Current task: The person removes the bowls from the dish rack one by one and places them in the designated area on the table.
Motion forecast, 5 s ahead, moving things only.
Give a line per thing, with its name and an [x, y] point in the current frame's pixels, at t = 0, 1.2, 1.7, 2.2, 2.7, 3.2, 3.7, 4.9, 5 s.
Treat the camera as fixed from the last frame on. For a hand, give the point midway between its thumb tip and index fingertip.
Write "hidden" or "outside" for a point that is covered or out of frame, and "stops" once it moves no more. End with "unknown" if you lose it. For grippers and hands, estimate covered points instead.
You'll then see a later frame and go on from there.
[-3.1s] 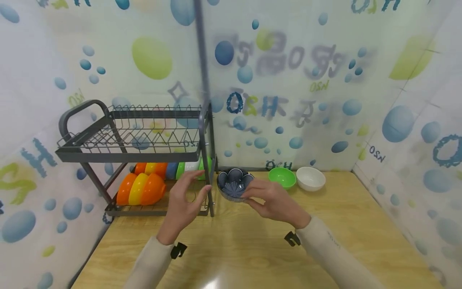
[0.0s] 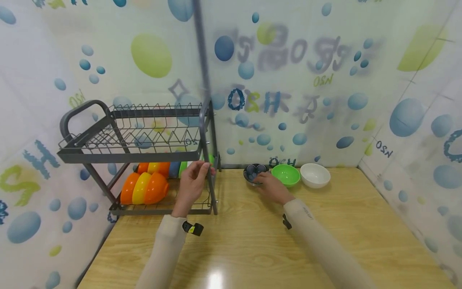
orange bowl: [157, 188] [157, 188] [157, 188] [157, 188] [157, 188] [157, 188] [158, 187] [174, 180] [175, 180]
left hand: [206, 165] [206, 165] [197, 168] [175, 171] [155, 177] [145, 182] [143, 188] [158, 185] [159, 185]
right hand: [251, 186] [235, 170] [220, 164] [206, 157] [200, 162] stops

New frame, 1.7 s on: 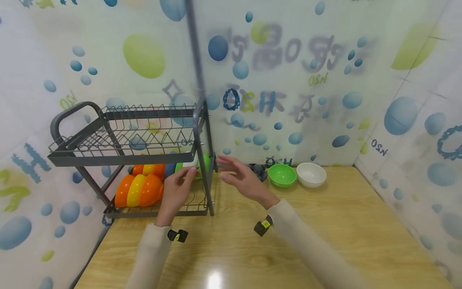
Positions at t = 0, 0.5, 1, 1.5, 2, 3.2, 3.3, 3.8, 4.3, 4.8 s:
orange bowl: [152, 189] [152, 189] [152, 189] [152, 189] [153, 189] [169, 182] [170, 182] [175, 187] [184, 191] [200, 198]
left hand: [192, 169] [169, 173] [149, 178] [140, 184] [138, 190] [153, 187] [154, 187] [157, 195] [168, 202] [185, 207]
right hand: [215, 165] [201, 158] [195, 163] [194, 165] [194, 165] [194, 166] [194, 166] [194, 165] [201, 166] [212, 190]

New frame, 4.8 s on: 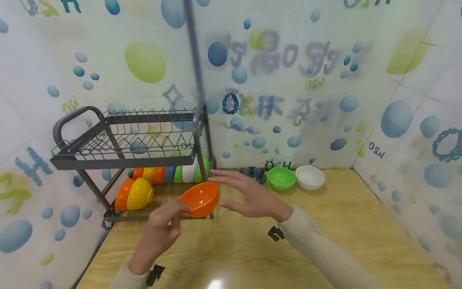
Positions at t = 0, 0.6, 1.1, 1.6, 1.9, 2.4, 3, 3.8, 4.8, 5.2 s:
orange bowl: [200, 200] [220, 204] [228, 203] [237, 189] [241, 188] [248, 194] [251, 202] stops
left hand: [184, 209] [206, 218] [214, 216] [205, 192] [195, 179] [197, 171] [200, 173] stops
right hand: [211, 192] [227, 216] [235, 218] [242, 206] [244, 205] [249, 209] [252, 216] [252, 218] [238, 206] [228, 193]

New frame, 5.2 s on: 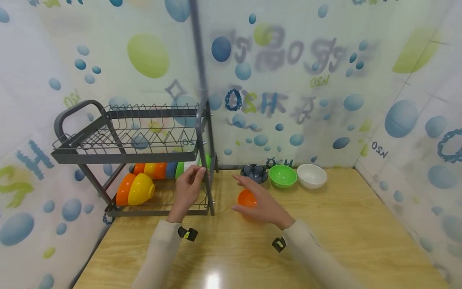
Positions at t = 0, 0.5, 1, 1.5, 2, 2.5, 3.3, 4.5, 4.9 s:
yellow bowl: [142, 189] [142, 189] [142, 189] [142, 189] [142, 189] [143, 187] [150, 184] [171, 182] [178, 184]
left hand: [202, 170] [198, 170] [173, 170] [147, 175] [133, 182] [128, 189] [135, 187] [159, 191] [166, 197]
right hand: [229, 190] [219, 174] [207, 161] [199, 157] [197, 163] [197, 164] [197, 164] [197, 163] [202, 160]

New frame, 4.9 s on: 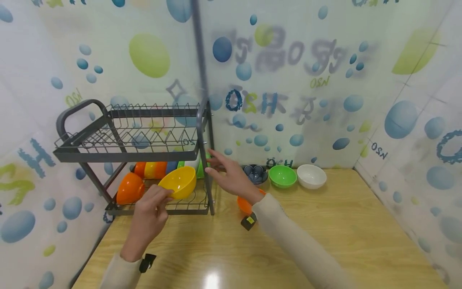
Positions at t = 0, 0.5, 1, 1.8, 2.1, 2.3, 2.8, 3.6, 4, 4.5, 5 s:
yellow bowl: [178, 183] [194, 191] [214, 200] [227, 199] [235, 194] [242, 190] [263, 184] [285, 193] [285, 199] stops
left hand: [167, 196] [179, 206] [203, 215] [215, 213] [210, 199] [205, 190] [196, 168] [203, 164] stops
right hand: [203, 159] [212, 184] [222, 215] [234, 217] [242, 212] [248, 209] [266, 201] [284, 207] [286, 213] stops

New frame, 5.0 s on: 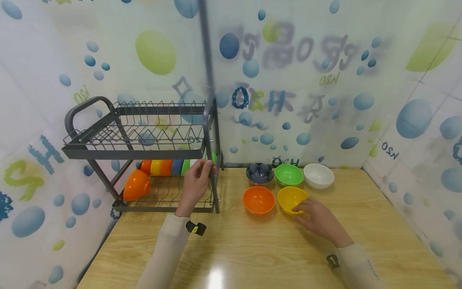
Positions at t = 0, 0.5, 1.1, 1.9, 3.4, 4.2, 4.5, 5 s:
left hand: [209, 163] [209, 163] [209, 163] [207, 163] [133, 168] [127, 181] stops
right hand: [290, 215] [283, 208] [268, 196] [238, 176] [205, 157] stops

